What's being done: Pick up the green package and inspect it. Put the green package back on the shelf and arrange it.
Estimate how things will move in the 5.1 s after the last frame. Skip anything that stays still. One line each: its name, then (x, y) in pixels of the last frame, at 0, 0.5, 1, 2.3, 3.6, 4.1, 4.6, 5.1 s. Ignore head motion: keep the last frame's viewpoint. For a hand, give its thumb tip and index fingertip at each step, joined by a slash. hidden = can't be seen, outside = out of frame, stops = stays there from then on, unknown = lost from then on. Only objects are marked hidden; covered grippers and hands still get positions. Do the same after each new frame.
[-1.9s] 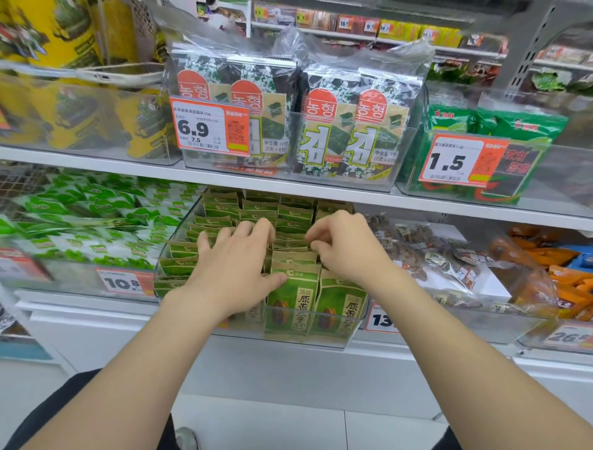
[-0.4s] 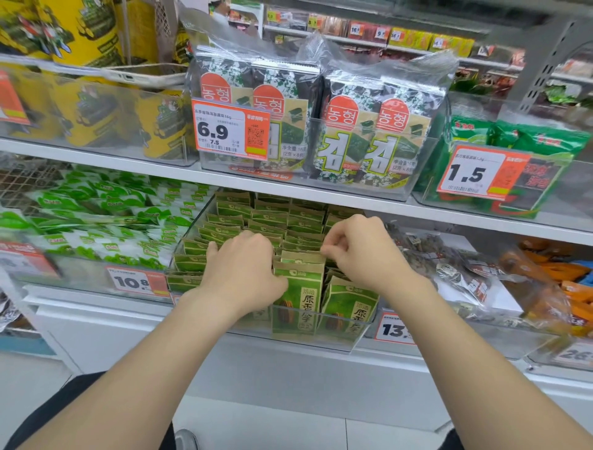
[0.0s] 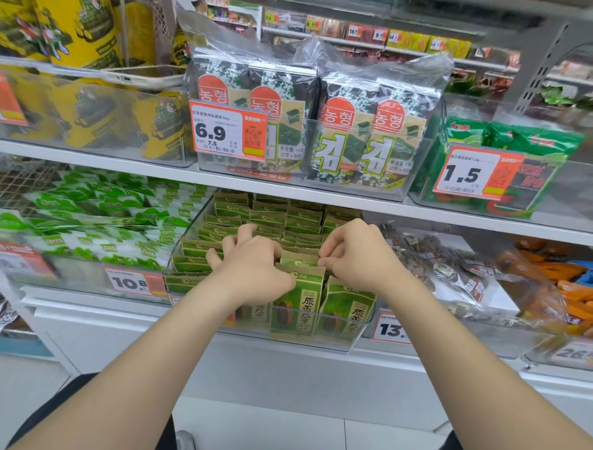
green sunflower seed packet: (182, 286) (182, 286) (182, 286) hidden (193, 270) (190, 280) (195, 280) (197, 276)
green sunflower seed packet: (252, 315) (252, 315) (252, 315) (252, 315) (251, 274) (250, 296) (246, 295) (252, 291)
green sunflower seed packet: (300, 261) (302, 255) (301, 250) (300, 240) hidden hidden hidden hidden
left hand: (291, 279)/(289, 252) (290, 278)/(291, 252) (293, 265)/(286, 253) (271, 289)/(255, 223) (205, 254)/(198, 238) (200, 259)/(196, 255) (204, 260)/(210, 245) (204, 254)/(214, 242)
right hand: (320, 261)/(325, 261) (322, 259)/(316, 259) (310, 235)/(314, 246) (311, 229)/(308, 227) (254, 233)/(252, 234) (252, 262)/(248, 249) (245, 260)/(251, 262) (247, 250)/(259, 259)

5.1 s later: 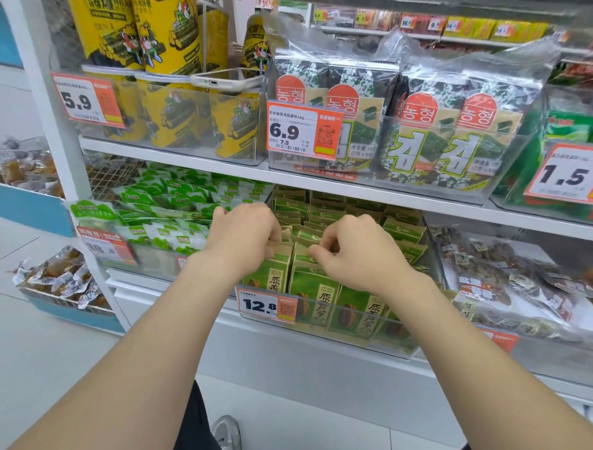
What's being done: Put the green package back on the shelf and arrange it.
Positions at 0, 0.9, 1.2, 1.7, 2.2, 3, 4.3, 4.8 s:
green sunflower seed packet: hidden hidden hidden hidden (412, 258) (400, 252) (403, 243) (396, 248)
left hand: (268, 250)/(277, 239) (264, 253)/(284, 223) (267, 249)/(282, 226) (331, 302)/(334, 271) (335, 302)/(320, 292) (421, 296)/(404, 297) (388, 250)/(381, 242) (382, 256)/(372, 261)
right hand: (311, 248)/(323, 258) (323, 235)/(325, 233) (324, 226)/(324, 233) (383, 311)/(380, 281) (452, 261)/(428, 256) (407, 265)/(404, 248) (404, 264)/(412, 252) (421, 253)/(411, 242)

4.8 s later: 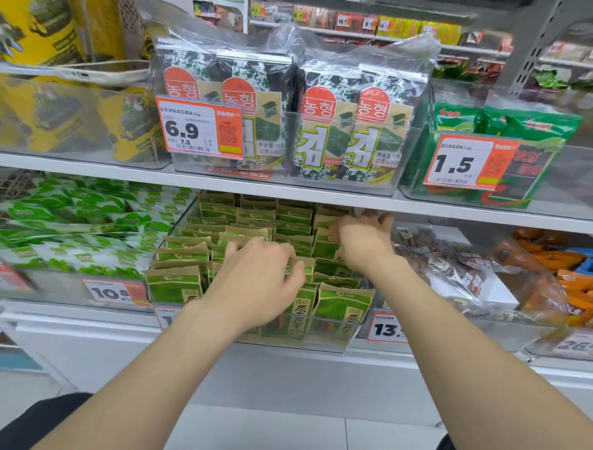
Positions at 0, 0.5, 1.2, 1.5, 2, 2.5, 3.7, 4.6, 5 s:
green sunflower seed packet: (326, 244) (327, 242) (332, 244) (333, 247) (329, 258) (335, 246) (335, 262) (327, 258) (326, 258)
left hand: (302, 255)/(297, 260) (300, 260)/(295, 263) (299, 257)/(292, 271) (299, 259)/(292, 272) (300, 260)/(292, 271) (298, 261)/(290, 273) (302, 262)/(293, 270) (285, 279)/(284, 247) (288, 279)/(284, 245)
right hand: (350, 246)/(340, 236) (345, 243)/(338, 222) (333, 234)/(347, 225) (333, 246)/(354, 228) (335, 279)/(341, 266) (344, 233)/(346, 234) (339, 249)/(350, 244) (325, 252)/(339, 276) (345, 284)/(338, 282)

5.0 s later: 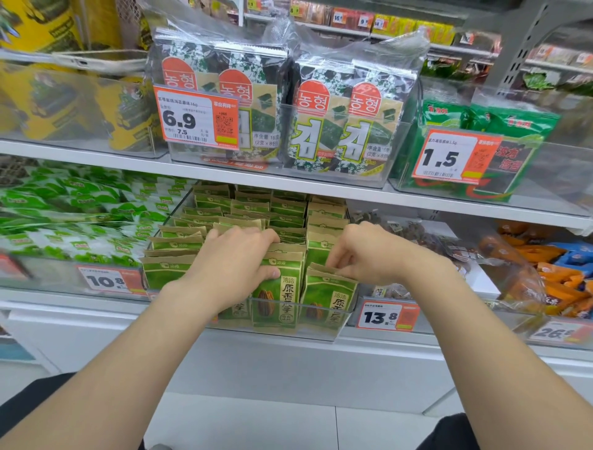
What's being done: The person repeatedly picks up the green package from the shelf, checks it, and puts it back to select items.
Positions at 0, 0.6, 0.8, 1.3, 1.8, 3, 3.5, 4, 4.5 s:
left hand: (282, 267)/(278, 235) (284, 268)/(281, 233) (288, 270)/(276, 240) (284, 271)/(282, 249) (283, 263)/(277, 250) (271, 239)/(272, 226) (261, 270)/(252, 240) (244, 272)/(232, 265) (229, 313)/(228, 302)
right hand: (336, 274)/(329, 271) (317, 262)/(327, 253) (314, 258)/(318, 251) (306, 239)/(297, 241) (290, 242)/(291, 235) (295, 236)/(294, 238) (278, 236)/(284, 242) (280, 298)/(284, 290) (320, 335)/(307, 311)

